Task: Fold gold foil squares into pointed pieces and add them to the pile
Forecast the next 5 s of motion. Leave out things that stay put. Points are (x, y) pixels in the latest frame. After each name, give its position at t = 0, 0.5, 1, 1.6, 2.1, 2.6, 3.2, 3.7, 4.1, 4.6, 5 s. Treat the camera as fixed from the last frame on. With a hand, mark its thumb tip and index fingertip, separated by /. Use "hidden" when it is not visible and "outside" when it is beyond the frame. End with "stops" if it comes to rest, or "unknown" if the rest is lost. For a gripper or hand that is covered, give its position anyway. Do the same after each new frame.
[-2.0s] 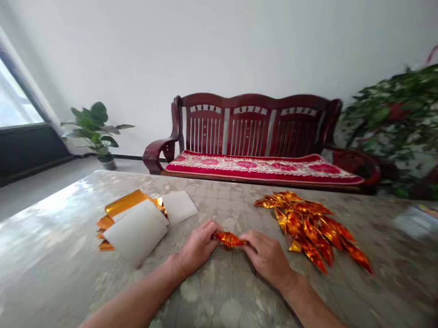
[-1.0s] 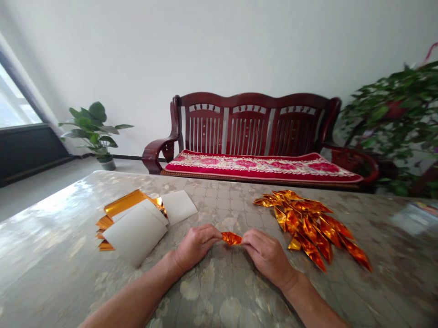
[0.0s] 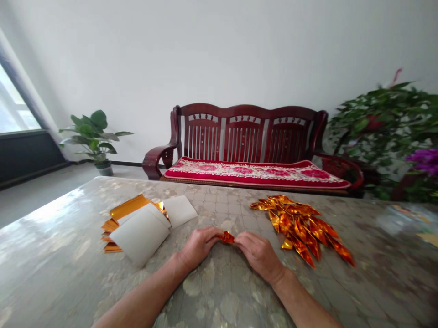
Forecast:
pointed folded gold foil piece: (227, 238) (225, 234) (235, 227) (330, 224) (309, 216) hidden hidden hidden hidden hidden hidden
left hand: (221, 238)/(227, 238) (215, 239)/(221, 217) (207, 230)/(213, 213) (210, 230)/(218, 223) (211, 230)/(217, 224) (211, 231)/(218, 227) (211, 231)/(218, 229) (212, 231)/(219, 229) (208, 225)/(212, 217) (201, 220)/(203, 205) (186, 228)/(185, 215)
right hand: (239, 242)/(234, 245) (240, 239)/(234, 240) (249, 232)/(244, 233) (343, 230)/(336, 225) (314, 218)/(310, 216) (314, 224)/(309, 222) (315, 227)/(308, 223) (311, 233)/(295, 226) (245, 260)/(238, 260) stops

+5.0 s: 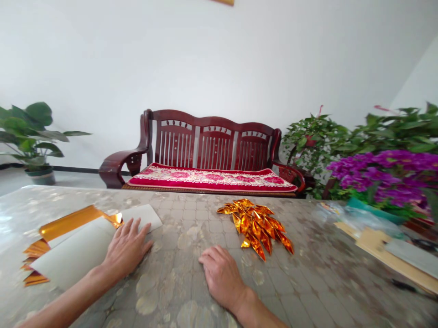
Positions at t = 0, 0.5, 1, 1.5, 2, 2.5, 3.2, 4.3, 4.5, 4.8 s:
gold foil square with white back: (140, 218) (140, 218) (140, 218) (140, 220) (153, 223) (192, 249) (192, 247) (196, 249) (196, 256) (191, 268)
left hand: (148, 239)/(148, 225) (144, 242)/(152, 235) (109, 240)/(113, 220) (142, 243)/(150, 228) (152, 235)/(160, 233) (182, 275)/(193, 268) (185, 260)/(186, 265) (182, 263)/(187, 260) (173, 269)/(183, 266) (169, 259)/(178, 259)
right hand: (206, 265)/(199, 266) (207, 263)/(198, 266) (208, 261)/(198, 263) (207, 261)/(198, 263) (209, 261)/(198, 262) (210, 265)/(197, 264) (208, 255)/(205, 260) (209, 252)/(210, 263) (216, 248)/(210, 253) (215, 257)/(202, 261)

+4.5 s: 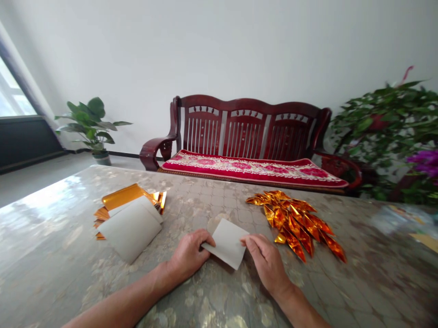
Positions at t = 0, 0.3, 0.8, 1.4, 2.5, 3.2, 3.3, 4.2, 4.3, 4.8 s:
gold foil square with white back: (227, 243) (222, 253) (222, 246) (220, 242) (225, 235) (225, 238) stops
left hand: (204, 250)/(213, 249) (200, 240)/(208, 242) (215, 253)/(223, 252) (209, 237)/(218, 235) (215, 253)/(222, 247) (216, 249)/(214, 257) (216, 249)/(215, 255) (214, 251)/(208, 256) stops
right hand: (248, 239)/(240, 242) (245, 247)/(232, 248) (249, 248)/(234, 238) (237, 258)/(228, 246) (236, 253)/(237, 258) (238, 248)/(238, 256) (238, 249)/(237, 256) (241, 250)/(243, 256) stops

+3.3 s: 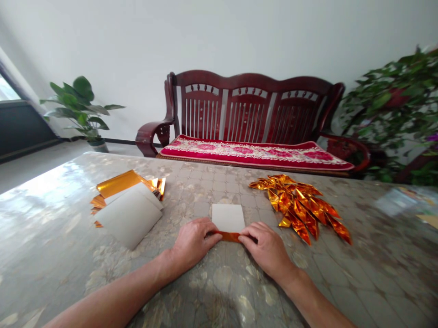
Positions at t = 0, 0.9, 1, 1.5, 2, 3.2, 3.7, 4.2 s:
left hand: (219, 234)/(218, 239) (217, 236)/(211, 240) (217, 236)/(211, 240) (217, 237)/(212, 240) (218, 238)/(212, 242) (229, 253)/(238, 251) (227, 256)/(234, 249) (212, 258)/(218, 257)
right hand: (241, 234)/(241, 240) (244, 234)/(246, 240) (245, 235)/(248, 241) (246, 235)/(248, 241) (248, 236)/(249, 242) (246, 237)/(249, 236) (238, 235)/(242, 227) (249, 235)/(249, 227)

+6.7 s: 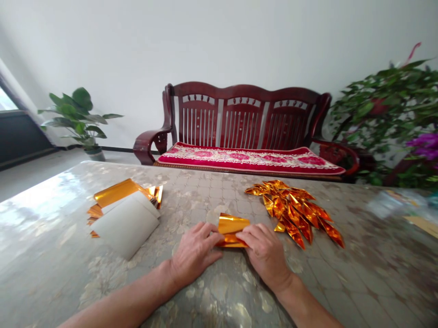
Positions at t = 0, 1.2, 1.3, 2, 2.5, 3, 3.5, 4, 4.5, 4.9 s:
gold foil square with white back: (233, 231) (223, 230) stops
left hand: (220, 249)/(223, 240) (214, 238)/(214, 243) (214, 239)/(212, 246) (214, 238)/(207, 245) (214, 239)/(205, 243) (214, 240)/(205, 243) (214, 240)/(205, 243) (213, 239)/(206, 243) (220, 241)/(227, 244) (218, 258)/(229, 251)
right hand: (245, 236)/(237, 237) (238, 236)/(235, 237) (238, 236)/(235, 238) (238, 237)/(241, 243) (239, 239)/(237, 240) (239, 240)/(239, 241) (240, 240)/(239, 244) (240, 242)/(239, 246) (236, 243)/(234, 245) (236, 251)/(229, 248)

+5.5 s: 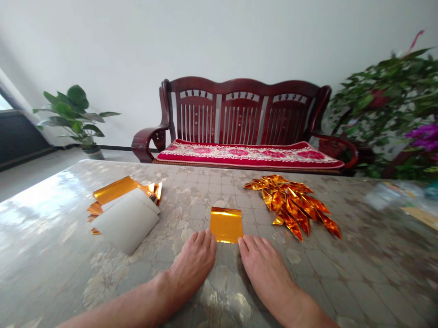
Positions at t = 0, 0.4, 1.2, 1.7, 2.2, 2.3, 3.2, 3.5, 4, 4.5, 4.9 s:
gold foil square with white back: (227, 225) (226, 225) (225, 224) (225, 211) (224, 221) (225, 222) (224, 225) stops
left hand: (207, 250)/(214, 242) (210, 247)/(215, 243) (211, 243)/(213, 243) (210, 220)/(210, 228) (225, 245)/(231, 249) (220, 241)/(223, 247) (220, 235)/(217, 241) (215, 232)/(213, 239) (213, 230)/(207, 236) (214, 231)/(206, 235) (216, 231)/(205, 233)
right hand: (250, 249)/(240, 246) (242, 243)/(235, 237) (244, 239)/(240, 242) (240, 232)/(235, 230) (233, 235)/(224, 230) (238, 232)/(229, 231) (236, 236)/(233, 238) (236, 235)/(234, 238) (238, 231)/(236, 236) (237, 231)/(237, 235) (238, 232)/(236, 232)

